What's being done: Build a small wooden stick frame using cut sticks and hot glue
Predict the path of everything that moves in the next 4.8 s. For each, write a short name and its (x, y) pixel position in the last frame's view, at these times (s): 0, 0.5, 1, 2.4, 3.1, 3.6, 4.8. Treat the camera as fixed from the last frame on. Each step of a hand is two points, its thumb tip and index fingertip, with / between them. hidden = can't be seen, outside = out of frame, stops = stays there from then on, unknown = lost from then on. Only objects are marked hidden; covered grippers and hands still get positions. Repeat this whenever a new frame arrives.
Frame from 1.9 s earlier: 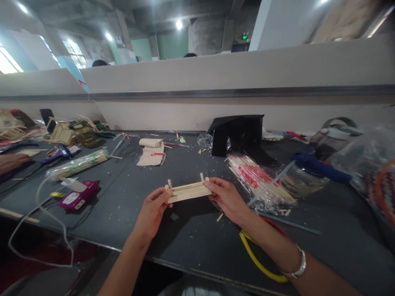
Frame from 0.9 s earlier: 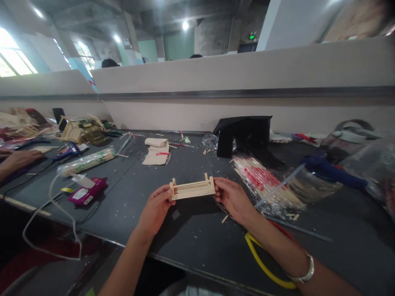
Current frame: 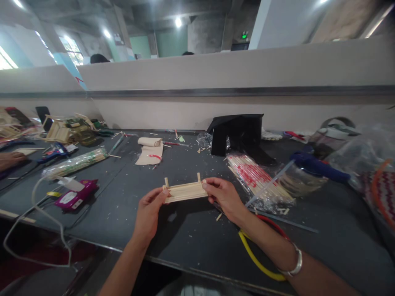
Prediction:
left hand: (168, 191)/(169, 191) (169, 190)/(169, 190) (170, 193)/(170, 188) (170, 192)/(170, 191) (170, 197)/(170, 193) (169, 200)/(168, 198) (168, 202)/(168, 195)
right hand: (202, 184)/(202, 185) (202, 184)/(202, 185) (203, 183)/(203, 185) (204, 184)/(202, 185) (203, 190)/(200, 189) (202, 193)/(199, 193) (202, 195)/(197, 190)

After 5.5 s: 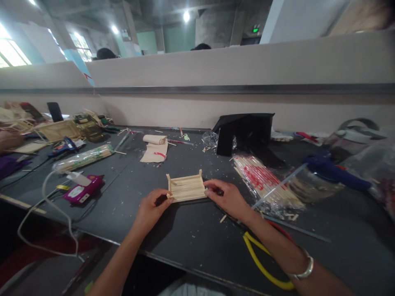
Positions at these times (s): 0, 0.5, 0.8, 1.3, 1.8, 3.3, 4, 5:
small wooden stick frame: (186, 188) (187, 189) (187, 190) (187, 189) (185, 190) (218, 170) (217, 162) (215, 166)
left hand: (172, 199)/(171, 196) (169, 200)/(170, 192) (151, 187)/(155, 188) (172, 203)/(173, 194) (171, 195)/(172, 201) (201, 171)/(201, 175) (196, 164)/(199, 163) (200, 165)/(199, 171)
right hand: (207, 191)/(203, 186) (218, 179)/(215, 184) (221, 177)/(225, 194) (215, 181)/(211, 182) (208, 191)/(205, 187) (237, 178)/(234, 180) (235, 157)/(233, 163) (232, 163)/(229, 167)

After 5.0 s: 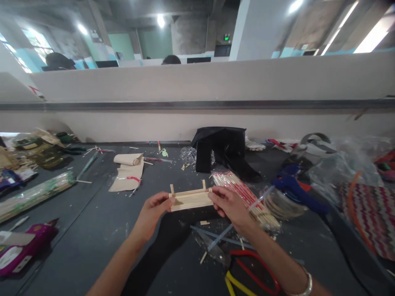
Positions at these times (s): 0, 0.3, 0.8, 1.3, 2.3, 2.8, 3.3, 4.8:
small wooden stick frame: (190, 200) (189, 202) (189, 203) (190, 204) (182, 204) (181, 205) (176, 210) (155, 209)
left hand: (175, 200)/(174, 206) (178, 216)/(179, 216) (177, 217)/(179, 217) (177, 216)/(179, 217) (179, 230)/(180, 216) (179, 188)/(186, 173) (160, 200)/(162, 193) (137, 215)/(137, 212)
right hand: (209, 193)/(207, 194) (209, 204)/(208, 203) (210, 207)/(208, 207) (210, 206)/(208, 208) (210, 205)/(205, 188) (214, 246)/(197, 239) (277, 232)/(267, 227) (223, 170)/(225, 167)

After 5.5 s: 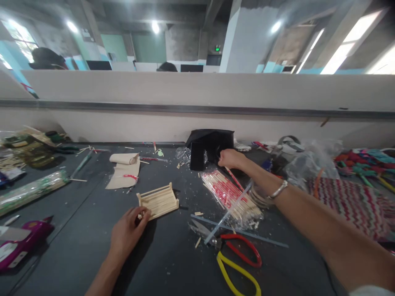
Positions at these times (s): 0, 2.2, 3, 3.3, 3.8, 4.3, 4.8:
thin wooden stick: (233, 177) (290, 221) (177, 235) (176, 228) (183, 246) (167, 272) (186, 248)
thin wooden stick: (235, 178) (236, 269) (124, 270) stops
clear and red plastic stick wrapper: (234, 177) (181, 191) stops
scissors with red and yellow handles: (227, 251) (227, 251) (227, 251) (227, 251) (227, 251) (229, 251) (237, 273)
left hand: (148, 211)/(148, 212) (210, 251)/(215, 226) (153, 252)/(154, 250) (151, 244)/(151, 241) (174, 250)/(186, 244) (192, 265)/(199, 250) (191, 246)/(197, 248)
right hand: (217, 160)/(219, 156) (293, 232)/(284, 217) (207, 219)/(203, 225) (203, 213)/(201, 219) (202, 240)/(201, 247) (222, 267)/(219, 256) (256, 292)/(234, 249)

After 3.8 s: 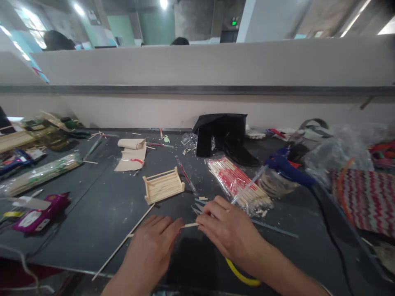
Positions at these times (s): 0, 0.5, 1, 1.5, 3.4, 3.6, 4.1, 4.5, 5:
thin wooden stick: (184, 226) (166, 248) (186, 228) (184, 238) (138, 260) (164, 251) (172, 197) stops
scissors with red and yellow handles: (233, 259) (232, 235) (238, 256) (239, 268) (236, 245) stops
left hand: (174, 229)/(187, 225) (191, 244)/(199, 231) (190, 227)/(197, 229) (186, 243)/(191, 246) (118, 263)/(123, 264) (131, 239)/(137, 238) (147, 206)/(145, 194) (152, 202)/(152, 199) (151, 201)/(151, 201)
right hand: (203, 223)/(202, 229) (222, 249)/(220, 239) (256, 275)/(236, 234) (234, 289)/(221, 249) (241, 249)/(223, 234) (206, 257)/(196, 232) (194, 194)/(192, 196) (186, 195)/(185, 197) (185, 193)/(184, 193)

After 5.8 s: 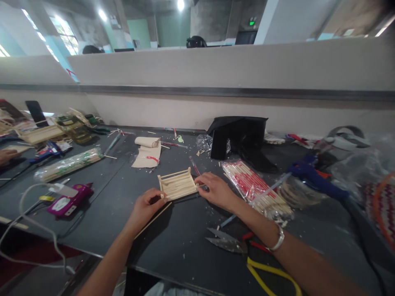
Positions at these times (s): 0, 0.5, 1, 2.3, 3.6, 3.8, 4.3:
thin wooden stick: (185, 192) (185, 191) (205, 210) (197, 188) (230, 223) (231, 234) (194, 213)
scissors with red and yellow handles: (253, 254) (253, 254) (253, 254) (265, 260) (245, 246) (253, 249) (258, 247)
left hand: (167, 198)/(166, 199) (167, 198)/(166, 198) (202, 220)/(207, 207) (201, 194)/(202, 204) (236, 223)/(239, 242) (238, 236)/(239, 251) (193, 218)/(202, 212)
right hand: (200, 187)/(195, 185) (200, 187)/(194, 185) (217, 208)/(206, 191) (272, 270)/(254, 242) (242, 249)/(230, 235) (248, 255)/(240, 252) (270, 261)/(251, 235)

